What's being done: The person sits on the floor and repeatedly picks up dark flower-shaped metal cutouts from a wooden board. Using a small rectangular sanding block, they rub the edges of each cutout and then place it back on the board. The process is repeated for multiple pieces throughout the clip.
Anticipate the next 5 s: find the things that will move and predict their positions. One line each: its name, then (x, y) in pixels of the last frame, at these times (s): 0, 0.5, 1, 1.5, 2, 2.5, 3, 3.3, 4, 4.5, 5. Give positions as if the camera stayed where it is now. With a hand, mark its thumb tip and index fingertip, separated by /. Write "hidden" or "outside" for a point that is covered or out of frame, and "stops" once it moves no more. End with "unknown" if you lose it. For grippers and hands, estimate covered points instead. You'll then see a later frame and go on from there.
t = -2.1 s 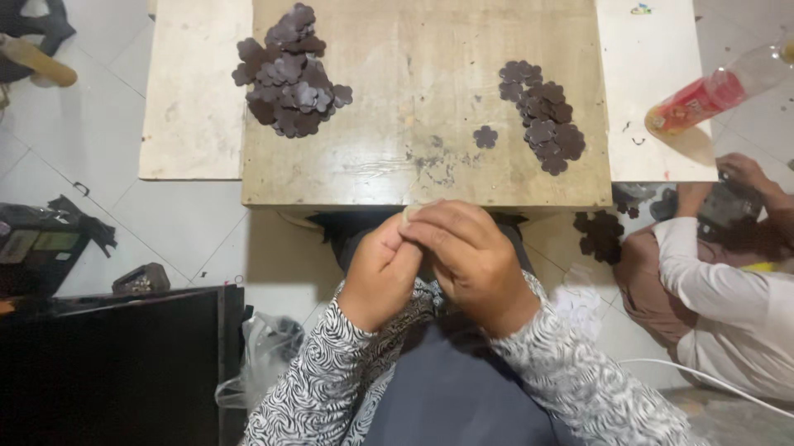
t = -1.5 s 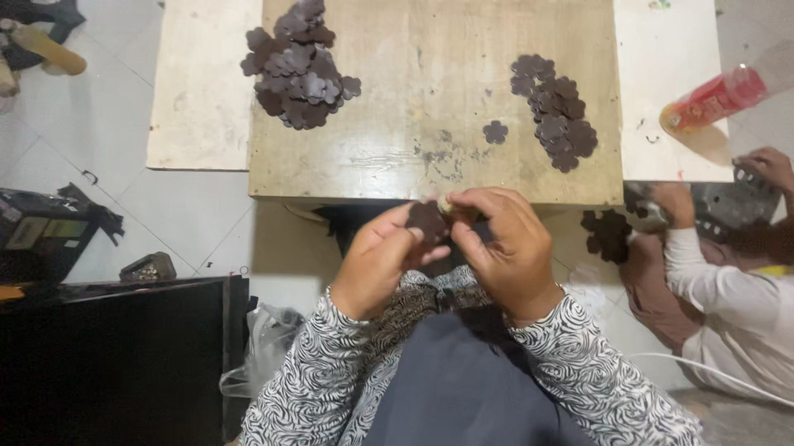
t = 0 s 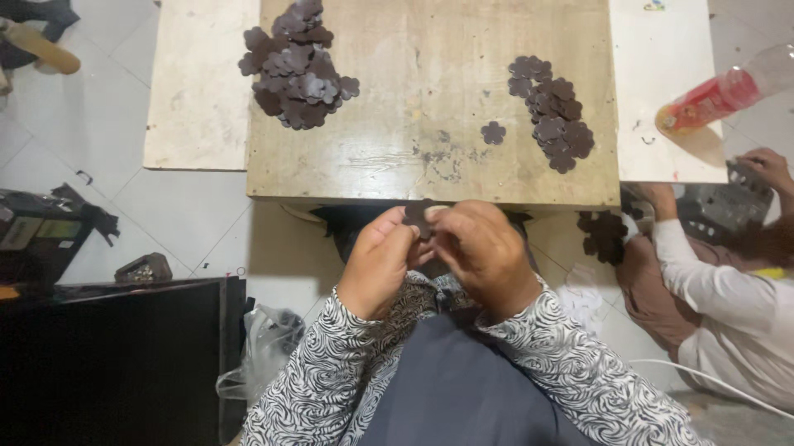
small pale sanding block: (434, 213) (455, 204) (446, 206) (434, 232) (445, 214) (397, 225) (439, 212) (458, 207) (432, 211) (433, 221) (462, 208)
dark flower-shaped cutout: (419, 217) (422, 216) (426, 218) (420, 231) (421, 211) (428, 220) (435, 229) (436, 222) (432, 231) (420, 212) (435, 222)
left hand: (414, 225)/(433, 214) (407, 234)/(428, 219) (419, 226)/(444, 213) (428, 234)/(427, 224) (421, 217)/(434, 201) (390, 233)/(403, 215) (439, 227)/(456, 218) (428, 228)/(445, 211) (428, 208)/(447, 222) (409, 213)/(434, 214) (430, 221)/(450, 221)
right hand: (439, 231)/(443, 217) (455, 212)/(469, 203) (451, 221)/(461, 207) (444, 239)/(441, 215) (451, 222)/(460, 195) (415, 235)/(408, 214) (462, 227)/(458, 211) (475, 211)/(470, 193) (457, 226)/(457, 209) (434, 239)/(435, 222) (473, 225)/(468, 210)

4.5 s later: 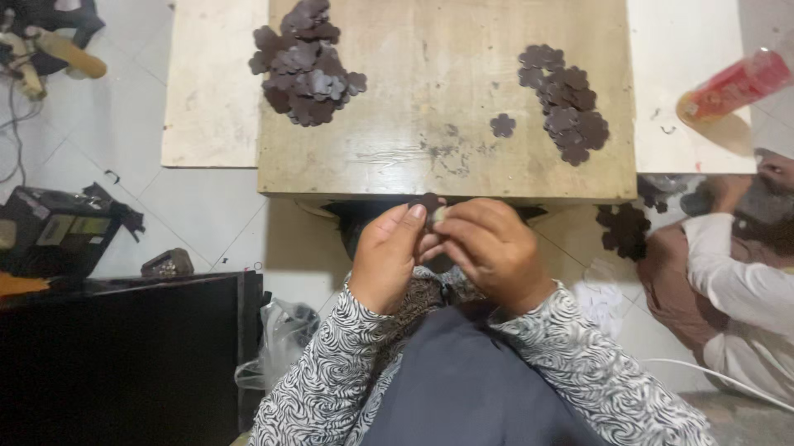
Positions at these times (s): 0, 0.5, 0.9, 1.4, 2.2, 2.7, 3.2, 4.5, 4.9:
small pale sanding block: (439, 217) (469, 203) (464, 214) (435, 213) (425, 216) (493, 265) (469, 279) (471, 198) (452, 190)
dark flower-shaped cutout: (428, 207) (442, 217) (441, 213) (436, 220) (423, 203) (349, 143) (435, 145) hidden hidden
dark flower-shaped cutout: (502, 125) (502, 125) (502, 125) (502, 125) (502, 125) (502, 125) (502, 125) (458, 209) (457, 210)
left hand: (417, 208)/(442, 209) (437, 216)/(457, 216) (447, 224)/(456, 211) (441, 225)/(463, 209) (407, 212)/(439, 204) (337, 141)/(348, 139) (441, 149)/(430, 123) (459, 206)/(473, 198) (450, 212)/(467, 191)
right hand: (441, 234)/(442, 218) (480, 220)/(475, 205) (471, 220)/(467, 202) (451, 219)/(446, 199) (440, 236)/(434, 219) (504, 255)/(492, 252) (479, 265)/(471, 262) (484, 213)/(478, 194) (466, 213)/(463, 196)

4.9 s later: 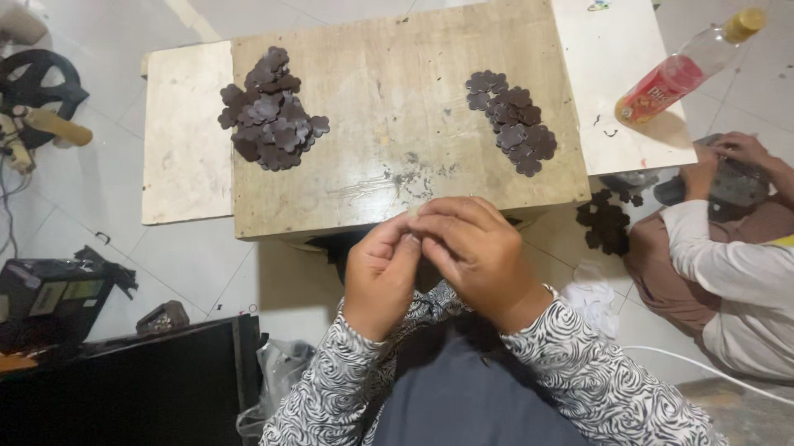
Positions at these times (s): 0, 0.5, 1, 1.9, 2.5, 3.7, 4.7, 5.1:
small pale sanding block: (414, 213) (433, 216) (439, 218) (429, 223) (421, 223) (440, 230) (436, 218) (421, 224)
left hand: (420, 234)/(434, 212) (415, 242)/(426, 212) (411, 232)/(422, 207) (424, 233)/(434, 211) (426, 238)/(437, 219) (430, 251)/(421, 218) (420, 236)/(429, 219) (425, 244)/(438, 228)
right hand: (431, 233)/(425, 217) (447, 219)/(440, 204) (451, 227)/(454, 209) (444, 233)/(444, 212) (438, 226)/(446, 205) (451, 237)/(445, 208) (451, 219)/(444, 207) (436, 233)/(429, 218)

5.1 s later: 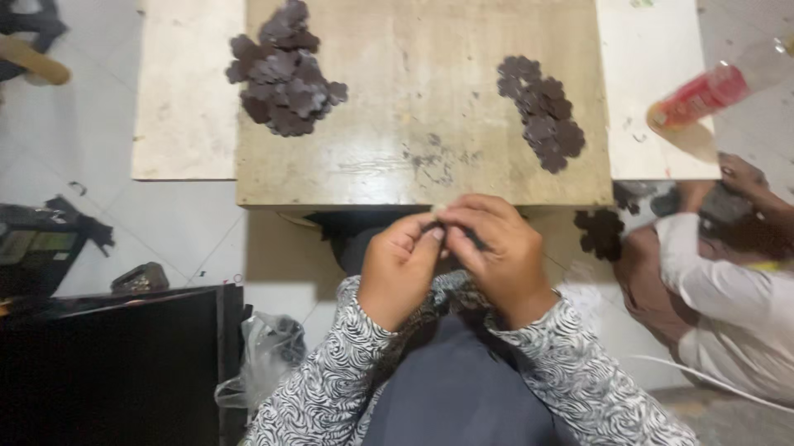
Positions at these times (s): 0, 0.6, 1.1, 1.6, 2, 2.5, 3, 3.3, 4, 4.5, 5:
small pale sanding block: (439, 211) (467, 206) (432, 222) (427, 232) (453, 221) (456, 228) (427, 226) (425, 213) (443, 213) (474, 202) (423, 229)
dark flower-shaped cutout: (434, 229) (434, 222) (426, 209) (427, 214) (429, 221) (439, 227) (431, 213) (430, 216) (428, 221) (431, 219) (433, 214)
left hand: (437, 232)/(451, 217) (426, 229)/(444, 215) (406, 215)/(434, 202) (407, 217)/(436, 209) (411, 218)/(434, 209) (441, 236)/(450, 224) (426, 229)/(439, 211) (420, 237)/(437, 211) (403, 233)/(423, 229) (409, 225)/(435, 218) (417, 230)/(439, 204)
right hand: (453, 222)/(448, 206) (477, 222)/(477, 204) (442, 249)/(438, 231) (433, 255)/(431, 238) (471, 218)/(465, 201) (467, 220)/(461, 204) (445, 235)/(442, 217) (438, 238)/(433, 221) (453, 229)/(446, 212) (478, 211)/(477, 190) (440, 248)/(434, 231)

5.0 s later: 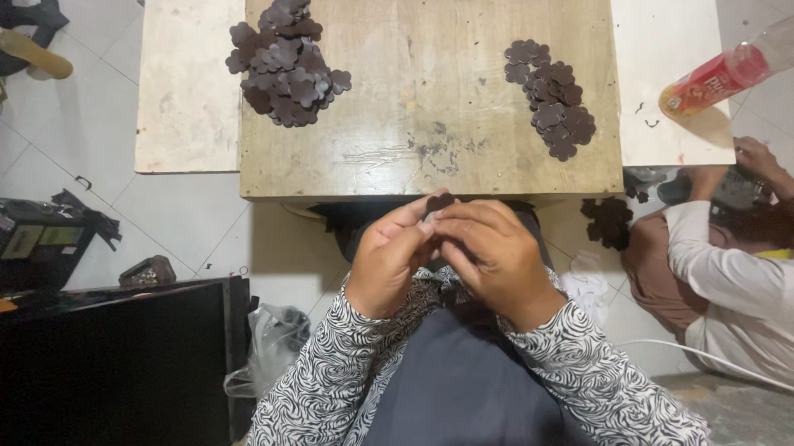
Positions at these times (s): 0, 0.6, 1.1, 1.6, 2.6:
small pale sanding block: (429, 219) (514, 177) (516, 150) hidden hidden
dark flower-shaped cutout: (439, 204) hidden hidden hidden (540, 130)
left hand: (423, 221)/(445, 194) (396, 196)/(410, 196) (447, 327)/(457, 318) (461, 360)/(466, 357) (540, 135)/(531, 114)
right hand: (446, 239)/(440, 222) (520, 177)/(522, 164) (527, 143)/(523, 134) (504, 166)/(504, 153) (529, 163)/(531, 149)

